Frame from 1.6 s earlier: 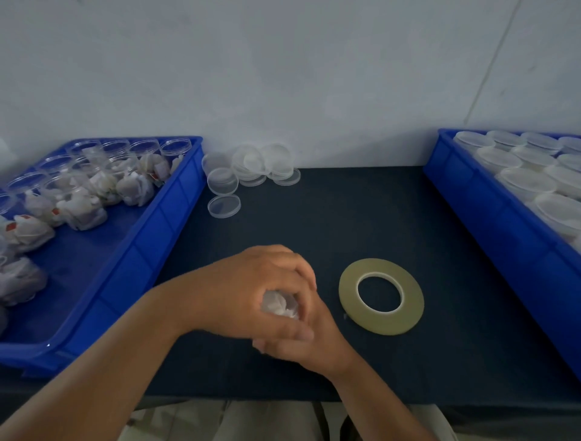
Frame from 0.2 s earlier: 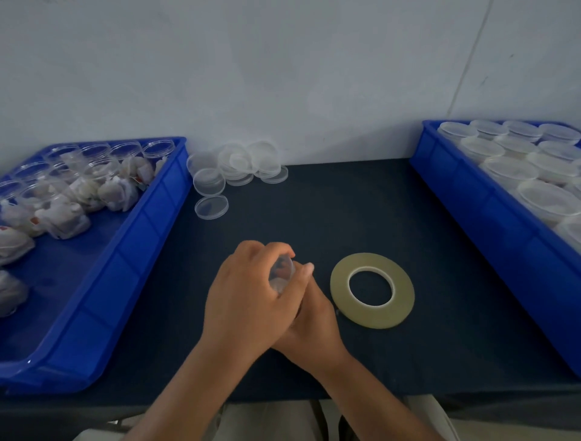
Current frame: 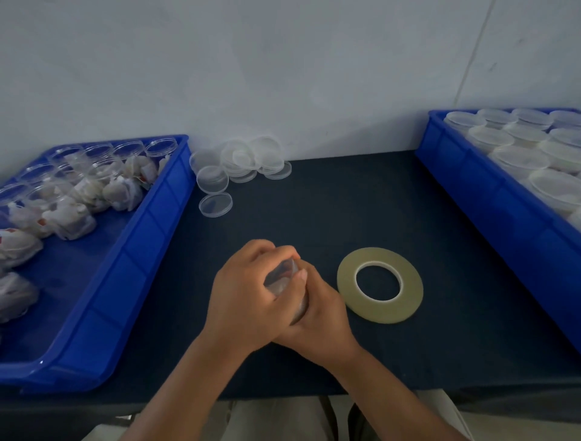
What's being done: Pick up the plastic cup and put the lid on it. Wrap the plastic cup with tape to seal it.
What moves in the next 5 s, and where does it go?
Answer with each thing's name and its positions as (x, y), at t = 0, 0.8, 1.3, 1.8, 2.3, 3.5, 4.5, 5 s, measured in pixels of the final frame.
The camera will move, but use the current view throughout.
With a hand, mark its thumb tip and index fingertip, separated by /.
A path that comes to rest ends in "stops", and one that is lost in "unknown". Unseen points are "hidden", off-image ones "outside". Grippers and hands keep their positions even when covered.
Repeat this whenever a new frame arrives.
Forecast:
clear plastic cup with tea bags: (285, 295) (277, 292) (284, 304) (278, 293) (278, 293) (277, 301) (295, 323) (296, 323)
clear round plastic lid: (280, 273) (274, 272) (281, 280) (276, 280) (276, 280) (276, 282) (293, 278) (295, 279)
yellowish tape roll: (379, 285) (379, 285) (378, 283) (375, 303) (369, 313) (357, 307) (346, 296) (345, 292)
left hand: (299, 271)/(296, 255) (306, 292)/(283, 238) (310, 315)/(302, 252) (356, 298)/(343, 277) (342, 300)/(343, 296) (324, 319)/(255, 259) (293, 282)/(284, 262) (298, 283)/(287, 261)
right hand: (257, 314)/(281, 258) (251, 328)/(278, 257) (358, 318)/(365, 298) (366, 318)/(389, 310) (358, 325)/(359, 299) (340, 314)/(331, 317) (323, 292)/(320, 300) (324, 286)/(322, 299)

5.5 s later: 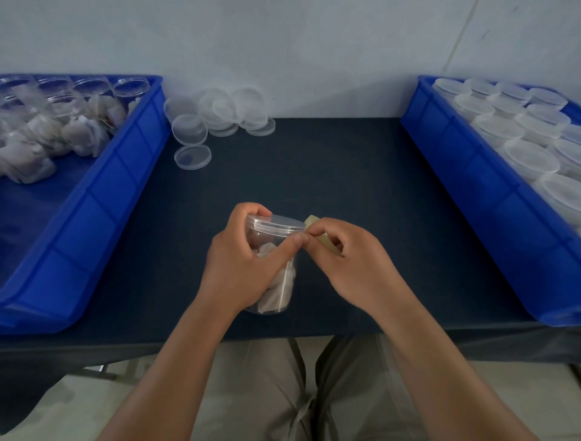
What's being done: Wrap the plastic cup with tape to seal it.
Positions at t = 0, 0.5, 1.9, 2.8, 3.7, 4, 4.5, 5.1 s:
clear plastic cup with tea bags: (272, 266) (268, 267) (286, 267) (272, 286) (281, 263) (290, 267) (273, 285) (274, 278)
clear round plastic lid: (276, 225) (272, 225) (297, 221) (289, 240) (300, 223) (295, 226) (288, 233) (292, 229)
yellowish tape roll: (324, 236) (320, 236) (339, 240) (338, 252) (337, 242) (343, 250) (335, 235) (335, 244)
left hand: (302, 238)/(269, 213) (294, 236)/(266, 214) (281, 217)/(286, 200) (274, 223)/(289, 231) (277, 211)/(293, 212) (303, 234)/(296, 215) (269, 209)/(288, 250) (268, 196)/(291, 231)
right hand: (302, 236)/(300, 248) (297, 233)/(298, 247) (307, 228)/(304, 220) (321, 251)/(310, 235) (302, 249)/(300, 214) (294, 262)/(301, 221) (323, 243)/(304, 219) (305, 237)/(294, 235)

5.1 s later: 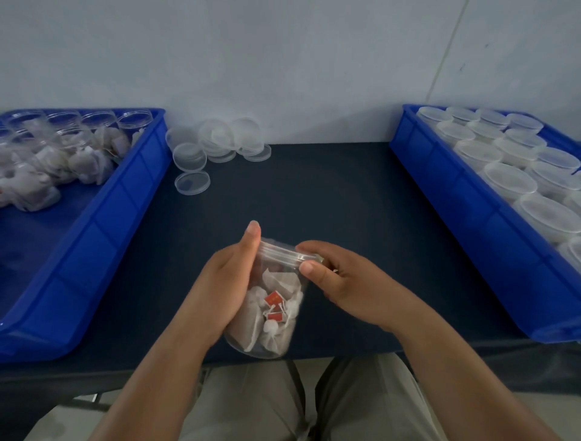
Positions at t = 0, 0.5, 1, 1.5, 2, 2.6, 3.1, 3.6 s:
clear plastic cup with tea bags: (269, 300) (276, 295) (255, 303) (255, 312) (255, 307) (252, 315) (243, 319) (235, 295)
clear round plastic lid: (286, 253) (277, 249) (266, 255) (265, 257) (262, 263) (257, 264) (252, 272) (230, 247)
yellowish tape roll: (327, 266) (320, 267) (321, 264) (315, 265) (317, 278) (325, 257) (328, 248) (341, 258)
left hand: (263, 222)/(285, 254) (298, 261)/(269, 224) (275, 251)/(274, 241) (243, 236)/(281, 251) (282, 285)/(265, 234) (264, 264)/(266, 242) (258, 298)/(262, 260) (236, 253)/(234, 225)
right hand: (298, 260)/(288, 258) (288, 258)/(289, 250) (298, 271)/(292, 236) (284, 269)/(273, 256) (282, 289)/(282, 257) (295, 275)/(289, 276) (297, 279)/(298, 287) (304, 277)/(300, 271)

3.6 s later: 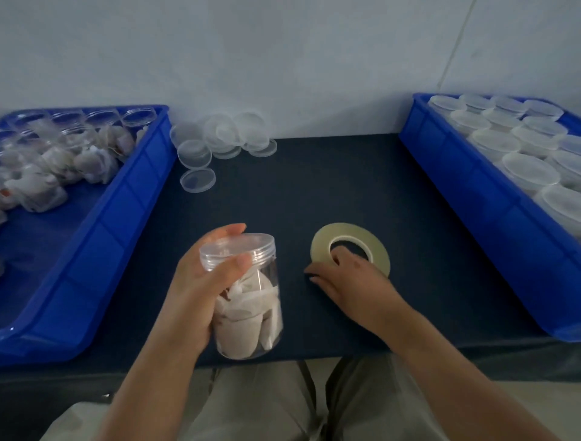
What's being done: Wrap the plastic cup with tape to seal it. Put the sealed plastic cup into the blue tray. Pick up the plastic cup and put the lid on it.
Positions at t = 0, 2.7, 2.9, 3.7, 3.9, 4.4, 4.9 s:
clear plastic cup with tea bags: (244, 297) hidden hidden hidden hidden hidden (568, 119)
clear round plastic lid: (238, 248) hidden hidden hidden hidden hidden (571, 111)

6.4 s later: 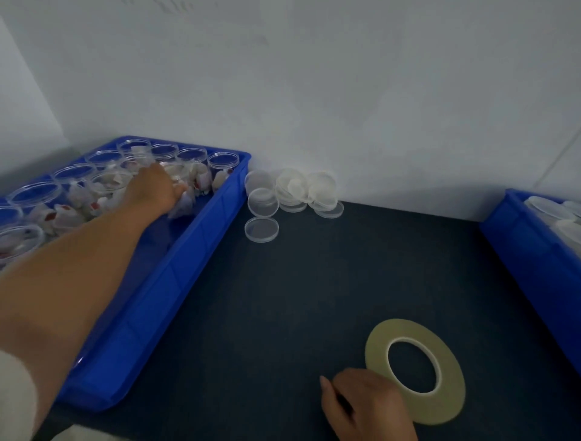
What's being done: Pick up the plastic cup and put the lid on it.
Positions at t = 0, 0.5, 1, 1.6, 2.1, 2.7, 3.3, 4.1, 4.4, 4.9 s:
clear plastic cup with tea bags: (177, 193) (291, 262) (326, 342) (322, 340) (323, 346) (332, 349) (331, 363) (352, 375) (344, 371) (341, 369)
clear round plastic lid: (261, 229) (261, 229) (261, 229) (272, 231) (313, 308) (329, 321) (331, 340) (349, 349) (344, 345) (341, 343)
left hand: (180, 186)/(159, 187) (309, 283)/(286, 234) (322, 297)/(315, 278) (283, 253)/(263, 214) (276, 348)/(330, 322) (371, 351)/(358, 293) (377, 388)/(351, 368) (404, 419)/(383, 346) (399, 379)/(373, 312) (367, 360)/(365, 333)
right hand: (324, 378)/(348, 408) (296, 394)/(317, 352) (296, 369)/(339, 318) (284, 378)/(337, 312) (288, 370)/(332, 310) (293, 363)/(322, 316) (285, 379)/(314, 324) (300, 374)/(331, 325) (293, 373)/(323, 322) (303, 384)/(331, 328)

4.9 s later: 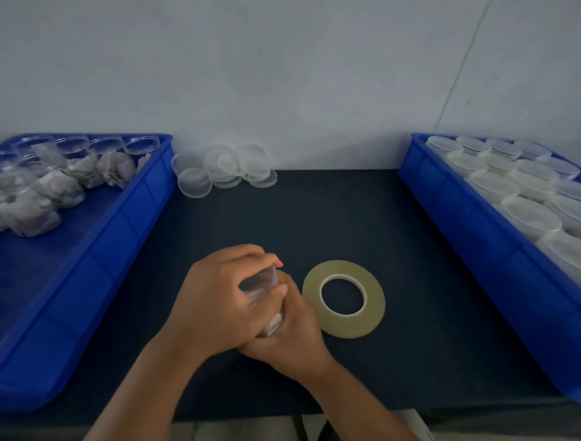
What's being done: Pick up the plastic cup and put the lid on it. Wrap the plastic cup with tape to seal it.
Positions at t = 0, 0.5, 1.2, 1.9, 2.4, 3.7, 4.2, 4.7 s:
yellowish tape roll: (343, 298) (343, 298) (350, 321) (347, 335) (339, 341) (325, 289) stops
clear plastic cup with tea bags: (261, 303) (255, 308) (255, 302) (255, 302) (255, 302) (264, 330) (264, 333) (267, 337)
clear round plastic lid: (256, 280) (250, 282) (254, 284) (254, 284) (254, 284) (266, 278) (270, 281) (271, 285)
left hand: (281, 289)/(282, 270) (281, 309)/(280, 283) (324, 324)/(318, 293) (310, 311)/(319, 302) (319, 337)/(330, 322) (267, 276)/(252, 234) (312, 312)/(268, 245) (304, 307)/(266, 253)
right hand: (239, 330)/(258, 276) (296, 339)/(316, 277) (338, 371)/(344, 334) (320, 385)/(337, 354) (327, 362)/(306, 335) (303, 292)/(300, 304) stops

